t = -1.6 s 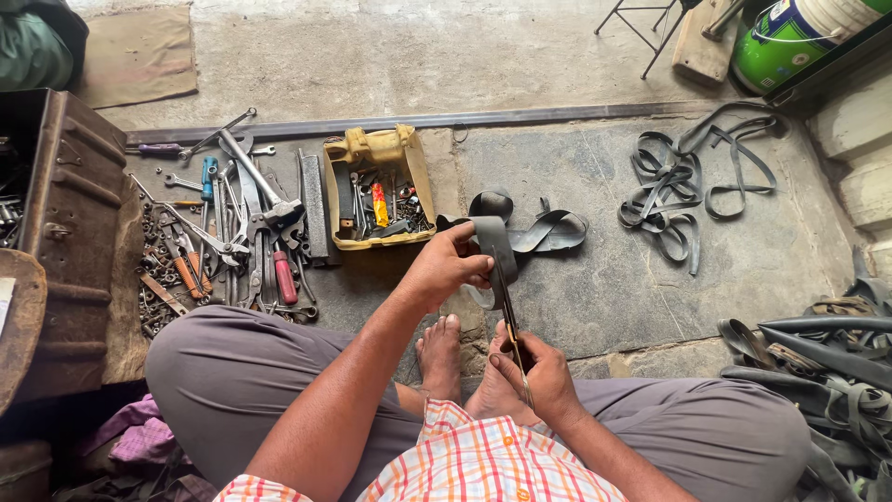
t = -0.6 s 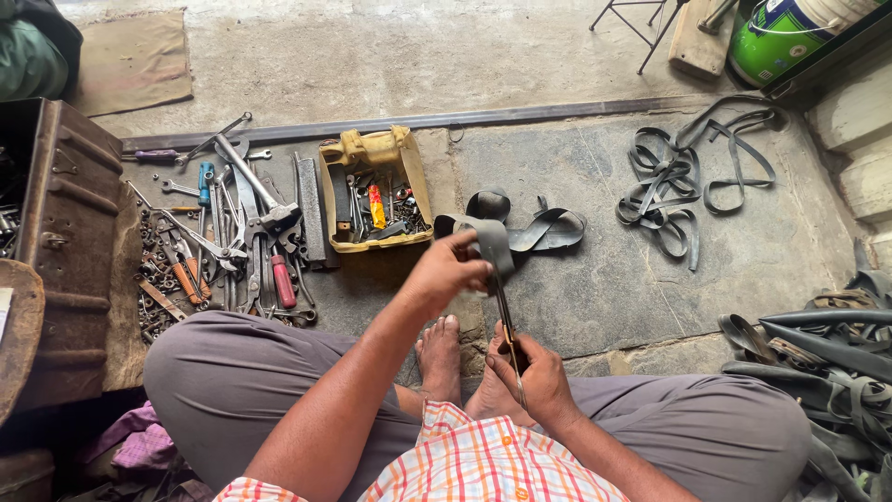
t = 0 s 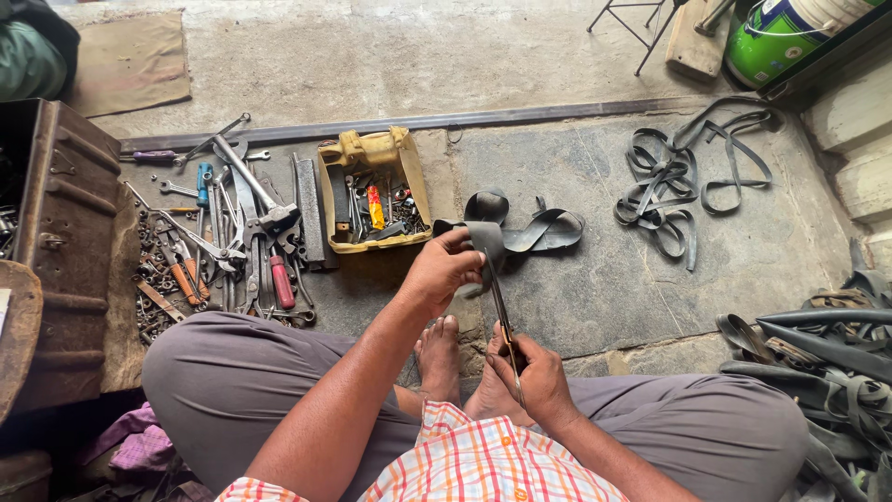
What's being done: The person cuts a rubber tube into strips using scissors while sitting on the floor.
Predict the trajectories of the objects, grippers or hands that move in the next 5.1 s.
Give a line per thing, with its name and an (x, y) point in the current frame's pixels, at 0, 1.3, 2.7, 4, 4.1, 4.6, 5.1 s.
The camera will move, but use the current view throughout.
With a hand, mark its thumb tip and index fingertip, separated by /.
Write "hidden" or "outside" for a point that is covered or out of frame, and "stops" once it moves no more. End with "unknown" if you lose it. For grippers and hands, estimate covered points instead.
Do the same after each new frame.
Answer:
left hand: (483, 257)/(488, 234) (484, 258)/(490, 238) (491, 276)/(498, 253) (491, 273)/(498, 254) (494, 272)/(502, 250) (492, 279)/(499, 257) (480, 257)/(487, 241)

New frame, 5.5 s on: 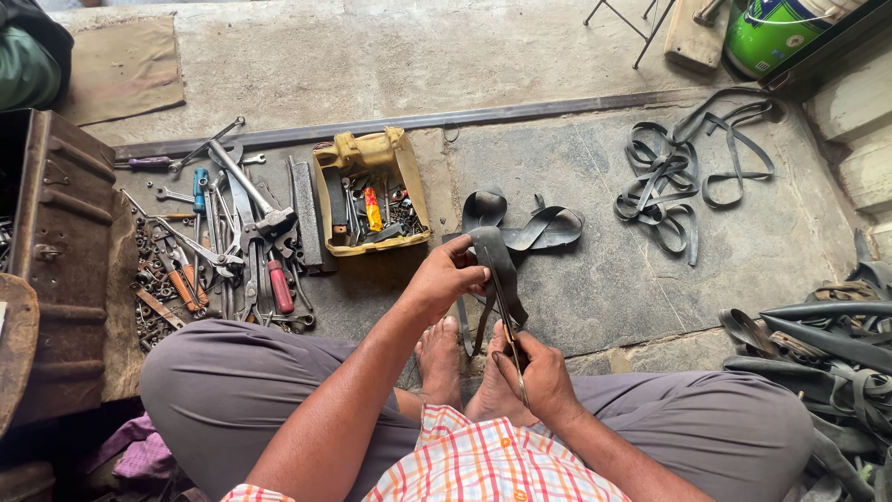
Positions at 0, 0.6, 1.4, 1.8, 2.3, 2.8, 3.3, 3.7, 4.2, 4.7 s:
left hand: (488, 273)/(494, 243) (489, 273)/(495, 252) (479, 260)/(486, 246) (489, 274)/(496, 253) (490, 274)/(497, 257) (480, 257)/(485, 243) (482, 269)/(487, 252) (492, 275)/(498, 256) (490, 275)/(494, 265) (478, 255)/(486, 242)

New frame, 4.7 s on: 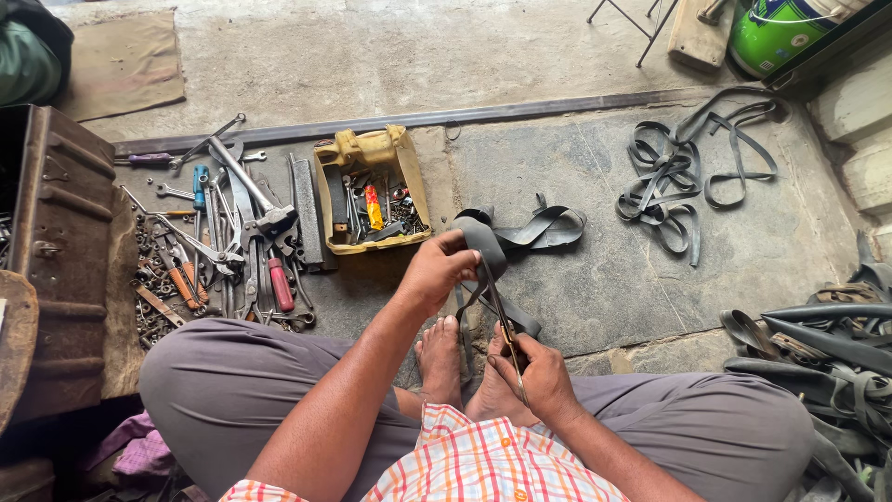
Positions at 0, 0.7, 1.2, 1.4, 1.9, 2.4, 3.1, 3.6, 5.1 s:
left hand: (479, 255)/(487, 242) (487, 273)/(492, 258) (481, 256)/(487, 239) (495, 274)/(502, 246) (483, 257)/(487, 227) (492, 276)/(495, 239) (496, 275)/(502, 249) (483, 257)/(488, 237) (495, 276)/(501, 260)

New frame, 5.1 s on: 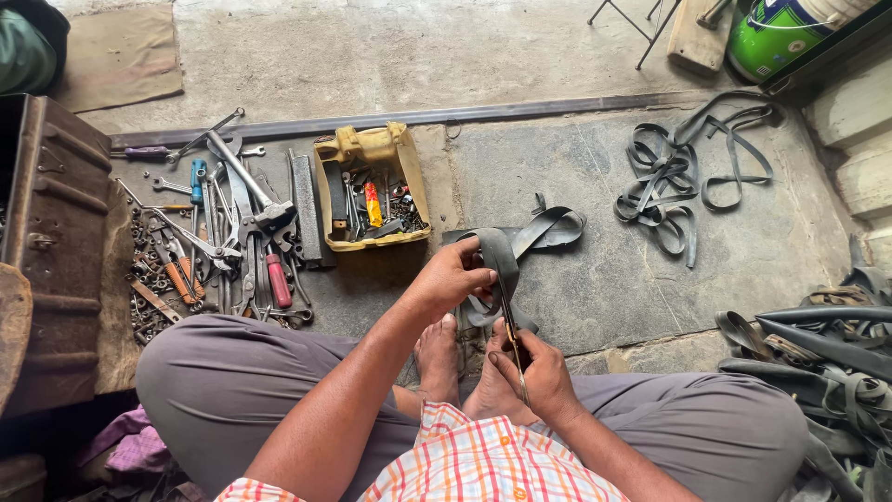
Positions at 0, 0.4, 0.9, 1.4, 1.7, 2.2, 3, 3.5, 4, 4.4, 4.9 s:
black rubber tube strip: (498, 251) (489, 246) (494, 249) (497, 251) (489, 248) (493, 248) (484, 246) (488, 245) (495, 247) (487, 248) (475, 243)
left hand: (495, 276)/(500, 260) (483, 265)/(491, 247) (489, 274)/(499, 246) (493, 275)/(501, 251) (483, 263)/(486, 246) (486, 271)/(492, 238) (477, 260)/(481, 233) (482, 264)/(482, 232) (492, 275)/(495, 236) (480, 265)/(485, 243) (471, 258)/(474, 236)

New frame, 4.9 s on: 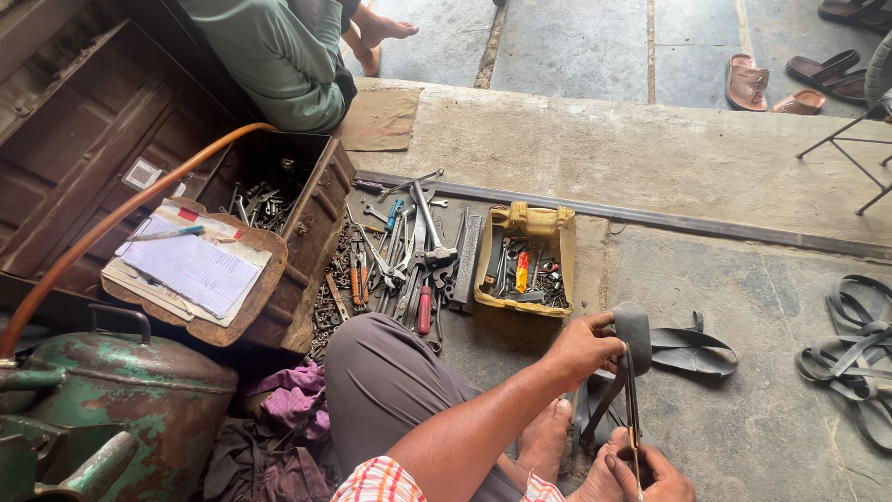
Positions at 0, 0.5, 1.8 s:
black rubber tube strip: (633, 335) (635, 336) (598, 311)
left hand: (625, 348)/(632, 328) (624, 351)/(628, 329) (594, 314)/(598, 298)

